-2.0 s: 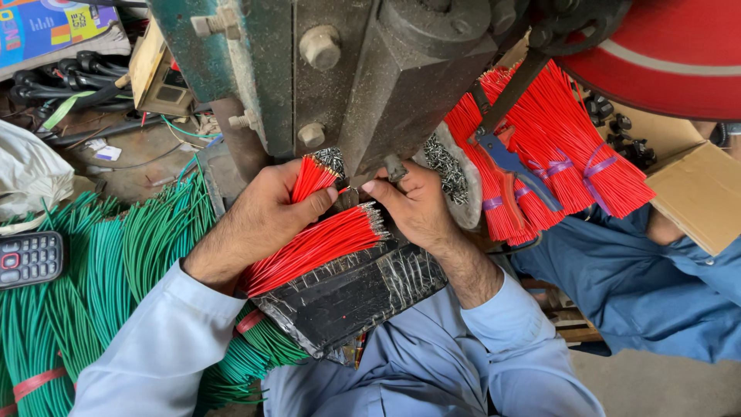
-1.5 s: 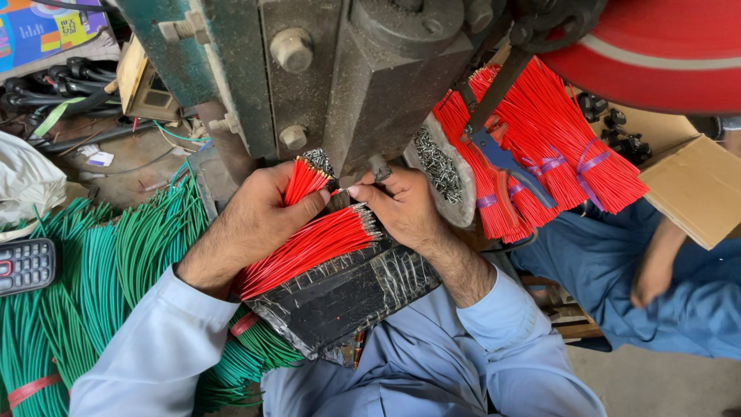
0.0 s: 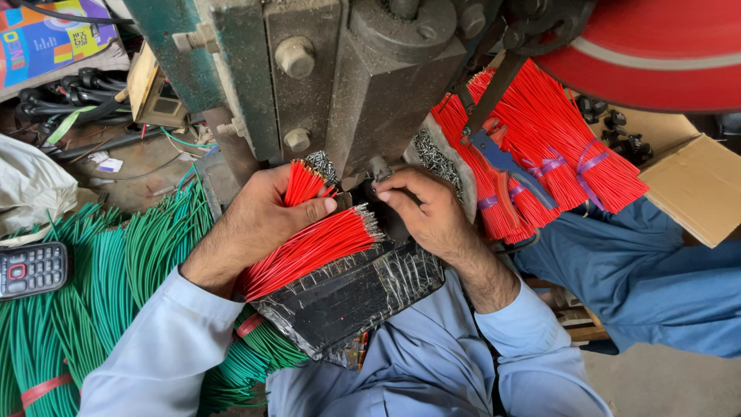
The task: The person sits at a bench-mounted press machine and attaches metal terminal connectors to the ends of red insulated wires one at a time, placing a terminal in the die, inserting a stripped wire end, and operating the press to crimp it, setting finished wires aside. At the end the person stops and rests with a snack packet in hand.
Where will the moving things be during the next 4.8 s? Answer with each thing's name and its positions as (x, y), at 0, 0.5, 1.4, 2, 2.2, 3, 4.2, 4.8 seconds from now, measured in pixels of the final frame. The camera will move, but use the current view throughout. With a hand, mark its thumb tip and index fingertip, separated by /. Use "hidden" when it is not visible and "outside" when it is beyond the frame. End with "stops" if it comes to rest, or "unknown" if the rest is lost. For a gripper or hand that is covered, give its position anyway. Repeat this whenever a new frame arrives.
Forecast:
bunch of red wires: (303, 185) (303, 182) (318, 196) (324, 207) (313, 195) (311, 186) stops
left hand: (333, 203)/(325, 201) (327, 195)/(328, 190) (330, 214)/(335, 209) (339, 232)/(334, 219) (341, 217)/(334, 211) (333, 196)/(328, 196) (334, 197)/(330, 196) (330, 194)/(332, 187)
right hand: (388, 195)/(383, 187) (356, 189)/(358, 190) (430, 179)/(425, 168) (448, 169)/(442, 162) (424, 207)/(416, 203) (408, 221)/(403, 218) (359, 191)/(359, 190) (359, 190)/(360, 189)

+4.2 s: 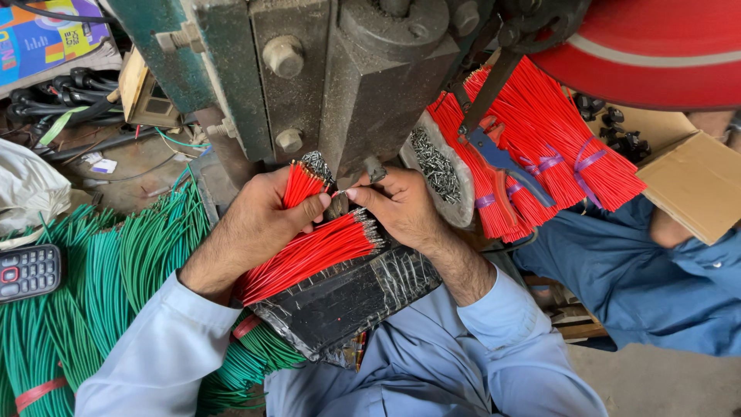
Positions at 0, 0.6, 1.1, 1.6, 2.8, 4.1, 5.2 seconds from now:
right hand: (353, 193)/(353, 192) (353, 192)/(354, 192) (413, 204)/(406, 196) (394, 204)/(391, 198) (381, 207)/(376, 198) (355, 188)/(359, 190) (353, 192)/(353, 191)

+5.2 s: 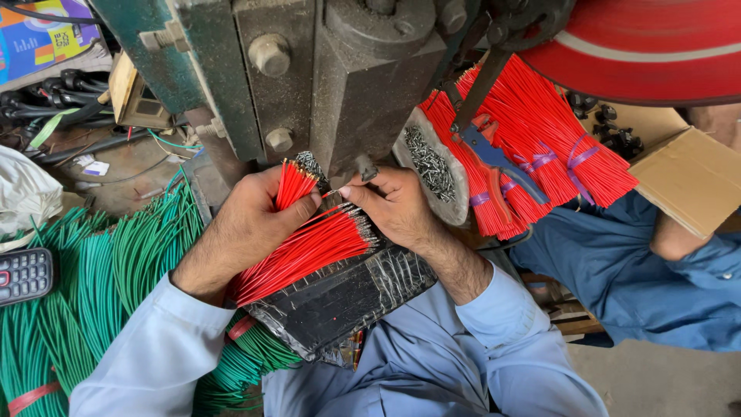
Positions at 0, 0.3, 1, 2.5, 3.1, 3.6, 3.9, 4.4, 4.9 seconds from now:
right hand: (346, 192)/(347, 191) (386, 206)/(379, 196) (381, 194)/(373, 186) (398, 222)/(397, 211) (384, 226)/(389, 211) (384, 231)/(386, 225) (396, 204)/(387, 196) (356, 188)/(356, 186) (349, 190)/(352, 193)

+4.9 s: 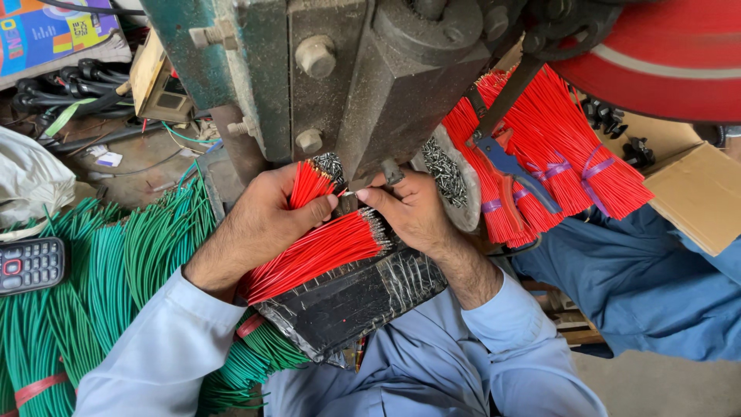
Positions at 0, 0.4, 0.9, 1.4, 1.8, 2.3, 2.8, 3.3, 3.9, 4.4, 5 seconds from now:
bunch of red wires: (309, 185) (313, 187) (311, 189) (320, 197) (317, 195) (311, 190) (310, 187) (312, 188) (313, 186) (317, 196) (317, 194)
left hand: (335, 201)/(333, 195) (332, 203)/(332, 194) (333, 201)/(330, 194) (337, 213)/(331, 212) (339, 214)/(335, 208) (337, 208)/(333, 200) (337, 203)/(329, 201) (330, 204)/(332, 197) (333, 201)/(327, 197) (339, 214)/(333, 208) (339, 211)/(334, 207)
right hand: (365, 193)/(367, 197) (363, 195)/(364, 197) (362, 194)/(362, 194) (407, 224)/(397, 215) (405, 234)/(404, 226) (400, 188)/(391, 185) (373, 188)/(372, 187) (363, 195)/(365, 195) (363, 194)/(363, 195) (384, 216)/(376, 208) (407, 219)/(401, 210)

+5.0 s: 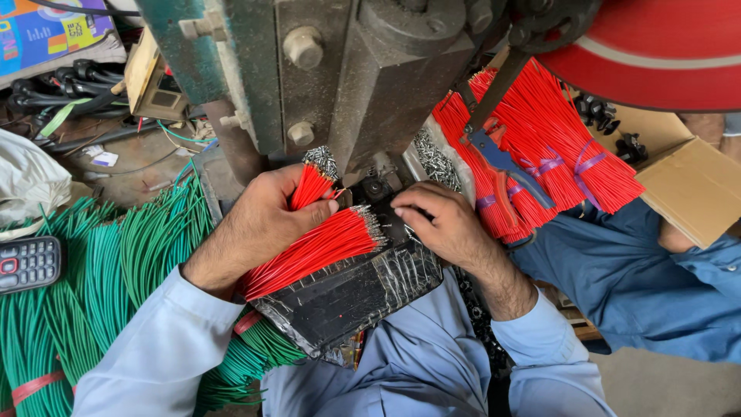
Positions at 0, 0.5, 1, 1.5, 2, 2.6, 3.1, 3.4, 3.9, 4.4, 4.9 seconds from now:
right hand: (402, 213)/(396, 204) (371, 189)/(367, 181) (357, 189)/(357, 189) stops

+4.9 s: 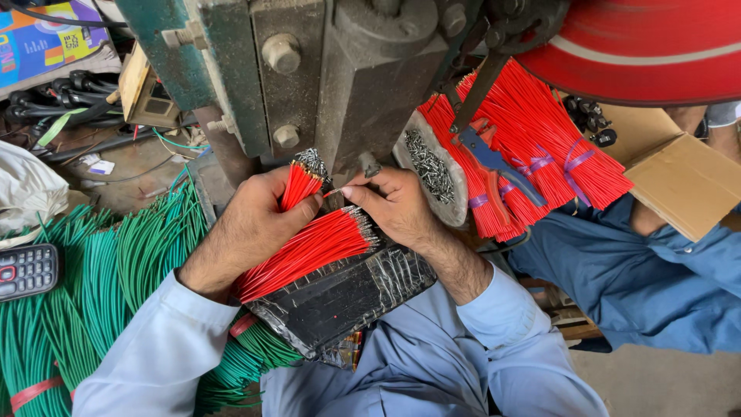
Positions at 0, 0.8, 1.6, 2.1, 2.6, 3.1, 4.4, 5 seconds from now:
right hand: (350, 194)/(348, 190) (378, 194)/(370, 190) (349, 188)/(349, 190) (346, 190)/(346, 189) (406, 233)/(400, 219) (384, 203)/(382, 195) (377, 207)/(370, 198) (378, 202)/(375, 193)

